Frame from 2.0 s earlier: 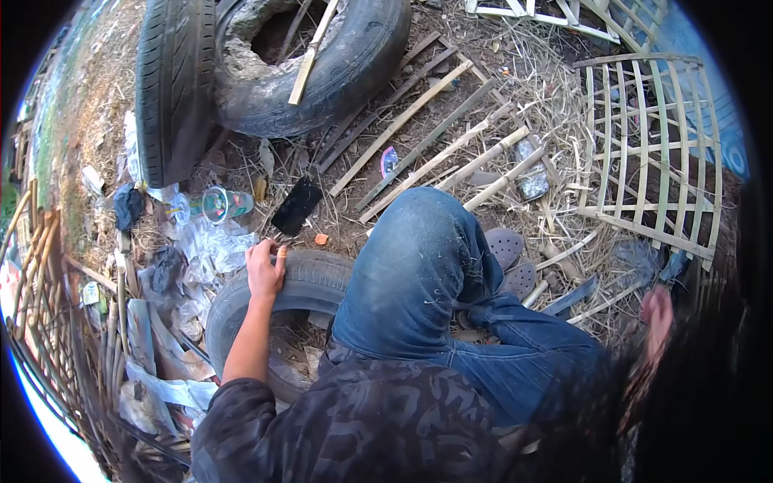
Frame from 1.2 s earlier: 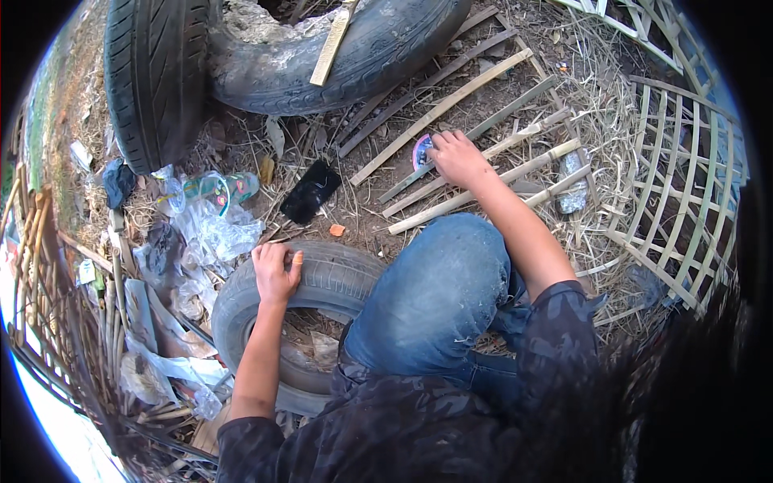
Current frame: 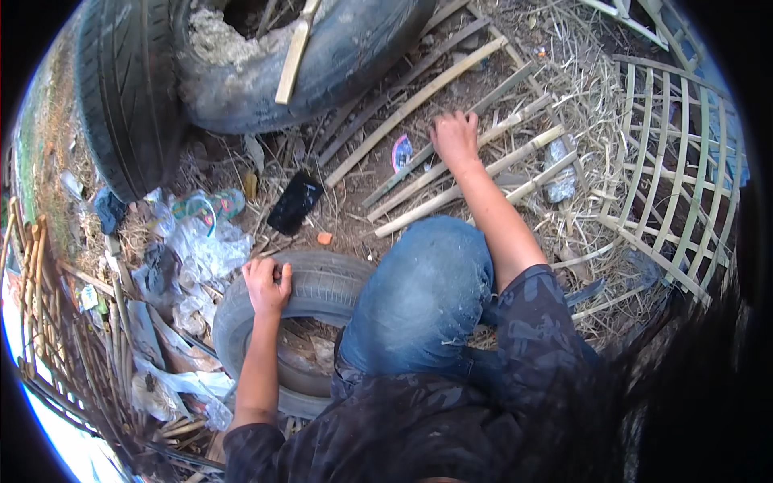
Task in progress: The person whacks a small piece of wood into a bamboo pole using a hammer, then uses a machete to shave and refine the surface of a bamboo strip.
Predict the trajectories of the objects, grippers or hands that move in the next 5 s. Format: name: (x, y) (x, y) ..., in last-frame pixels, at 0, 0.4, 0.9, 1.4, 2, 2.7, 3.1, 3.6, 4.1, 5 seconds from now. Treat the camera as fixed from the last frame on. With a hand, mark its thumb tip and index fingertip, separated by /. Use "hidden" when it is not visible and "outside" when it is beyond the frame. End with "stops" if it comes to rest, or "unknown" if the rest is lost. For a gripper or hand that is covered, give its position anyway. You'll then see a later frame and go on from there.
left hand: (287, 263)/(277, 272) (287, 266)/(277, 274) (288, 265)/(279, 272) (289, 262)/(278, 269) (278, 250)/(268, 259) (543, 277)/(550, 257) (524, 244)/(527, 214) (542, 202)/(551, 170) (541, 203)/(549, 171) (554, 192)/(561, 161)
right hand: (435, 128)/(439, 126) (431, 117)/(430, 115) (423, 126)/(430, 122) (485, 148)/(501, 140) (555, 260)/(550, 256) (564, 248)/(556, 251) (566, 184)/(565, 181) (568, 156)/(566, 152) (573, 155)/(572, 151) (571, 157)/(572, 152)

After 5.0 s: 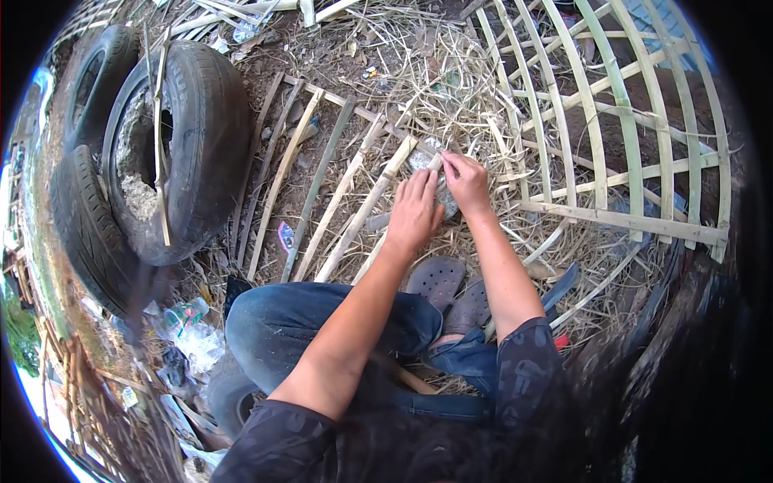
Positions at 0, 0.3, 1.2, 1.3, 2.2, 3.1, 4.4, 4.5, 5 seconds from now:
hammer with pale handle: hidden hidden hidden hidden (487, 302) (517, 313) (474, 214) (475, 214) (474, 208)
left hand: (443, 207)/(433, 172) (444, 174)/(437, 155) (441, 162)/(429, 167) (445, 165)/(432, 169) (430, 148)/(418, 155) (442, 160)/(428, 168) (439, 168)/(434, 167) stops
right hand: (447, 160)/(445, 153) (446, 162)/(444, 154) (497, 232)/(508, 220) (509, 271)/(519, 262) (478, 322)/(488, 326) (503, 317)/(507, 322) (456, 224)/(462, 235) stops

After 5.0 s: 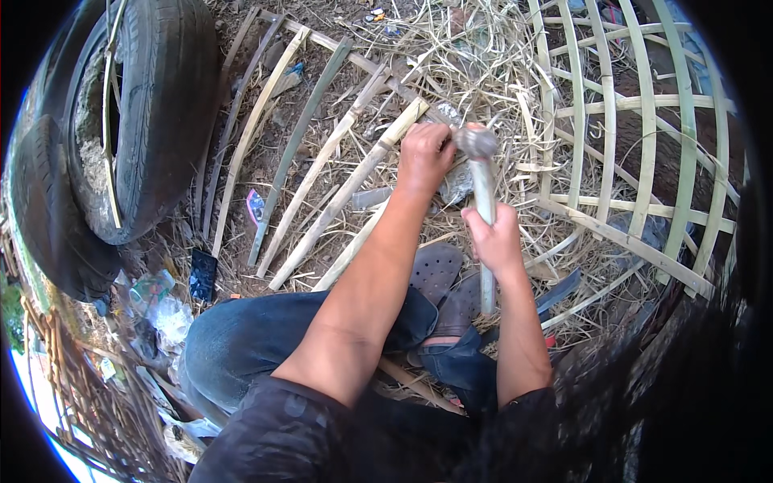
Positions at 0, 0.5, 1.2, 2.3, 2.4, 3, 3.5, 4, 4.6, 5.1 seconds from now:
hammer with pale handle: (483, 193) (484, 194) (497, 202) (493, 194) (496, 194) (520, 201) (508, 195) (496, 191) (507, 222) (500, 285)
right hand: (466, 210)/(472, 223) (466, 209)/(470, 221) (471, 213)/(474, 222) (469, 208)/(473, 221) (471, 209)/(474, 222) (483, 215)/(485, 225) (476, 215)/(480, 225) (474, 207)/(477, 218) (478, 241)/(481, 253) (472, 296)/(474, 304)

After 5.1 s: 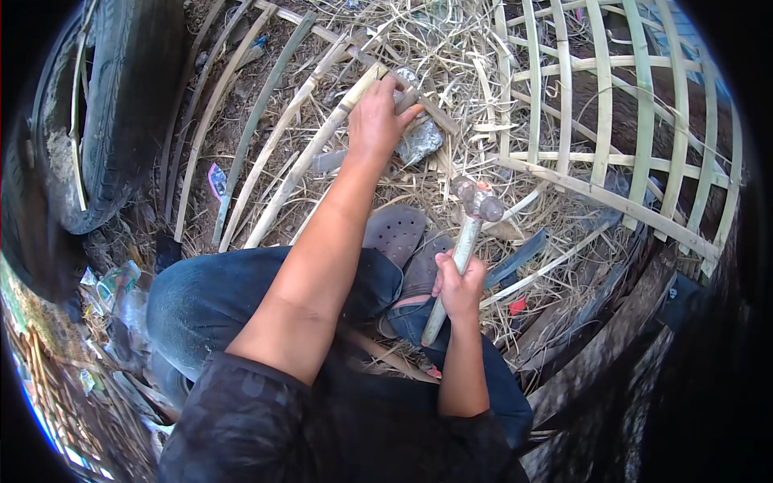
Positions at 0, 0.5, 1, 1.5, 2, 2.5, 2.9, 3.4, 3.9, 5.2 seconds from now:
hammer with pale handle: (466, 242) (446, 185) (445, 157) (440, 143) (417, 149) (410, 157) (405, 153) (421, 151) (470, 151) (481, 143)
left hand: (422, 109)/(400, 91) (414, 119)/(378, 110) (416, 120)/(379, 112) (412, 123)/(378, 109) (404, 120)/(374, 107) (408, 116)/(373, 109) (413, 116)/(371, 111) (419, 140)/(372, 131) (432, 139)/(384, 137) (432, 136)/(392, 134)
right hand: (439, 253)/(441, 262) (432, 199)/(440, 209) (433, 174)/(441, 184) (434, 162)/(440, 168) (420, 168)/(431, 172) (416, 176)/(426, 179) (413, 174)/(424, 176) (422, 172)/(426, 175) (443, 167)/(445, 175) (454, 162)/(460, 170)

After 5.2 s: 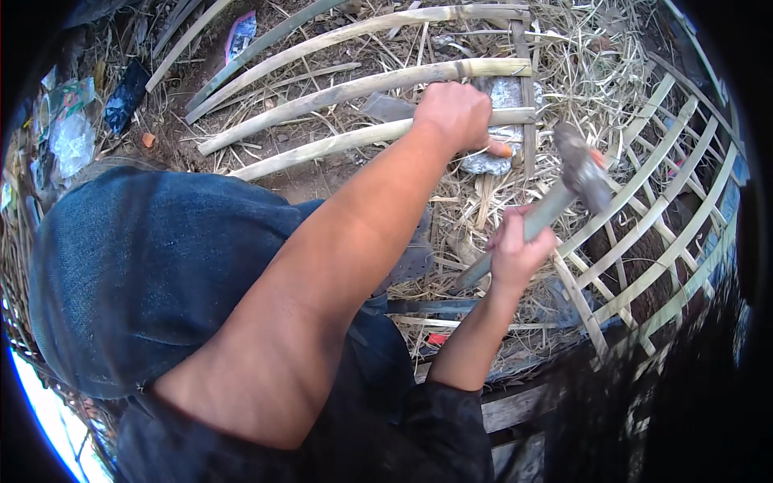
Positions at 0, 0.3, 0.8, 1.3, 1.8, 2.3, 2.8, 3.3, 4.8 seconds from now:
hammer with pale handle: (547, 210) (558, 216) (568, 218) (564, 223) (562, 226) (577, 239) (574, 241) (572, 237) (555, 215)
right hand: (510, 204)/(507, 214) (518, 213)/(516, 221) (525, 207)/(523, 211) (520, 220)/(518, 224) (522, 222)/(517, 225) (533, 222)/(529, 227) (531, 226)/(527, 229) (526, 221)/(524, 227) (513, 205)/(509, 210)

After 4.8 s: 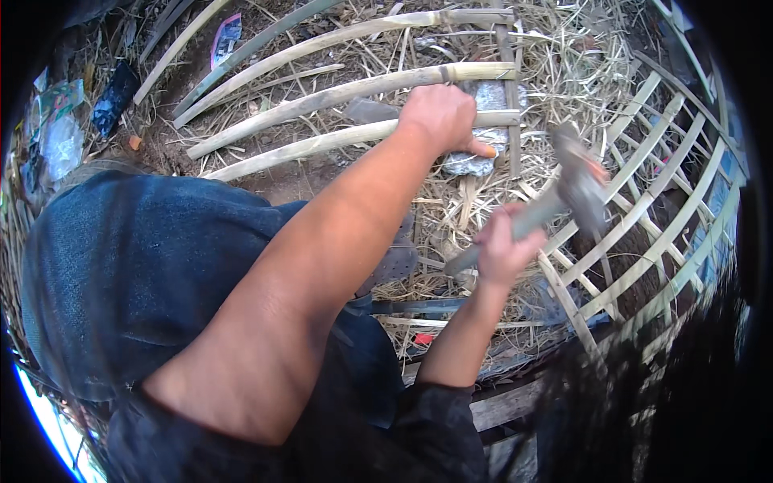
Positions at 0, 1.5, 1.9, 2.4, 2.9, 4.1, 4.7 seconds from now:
hammer with pale handle: (539, 213) (514, 189) (513, 184) (528, 192) (556, 223) (517, 253) (446, 468)
comb-shaped frame of bamboo slats: (287, 56) (287, 56) (287, 56) (287, 56) (287, 56) (345, 45) (335, 8)
left hand: (493, 160)/(447, 122) (489, 161)/(449, 123) (490, 160)/(453, 122) (487, 165)/(453, 127) (489, 164)/(451, 127) (484, 160)/(440, 117) (505, 111)/(455, 69)
right hand: (496, 203)/(492, 208) (487, 197)/(485, 199) (492, 195)/(491, 200) (498, 200)/(495, 206) (512, 213)/(509, 218) (490, 263)/(485, 268) (427, 468)/(432, 463)

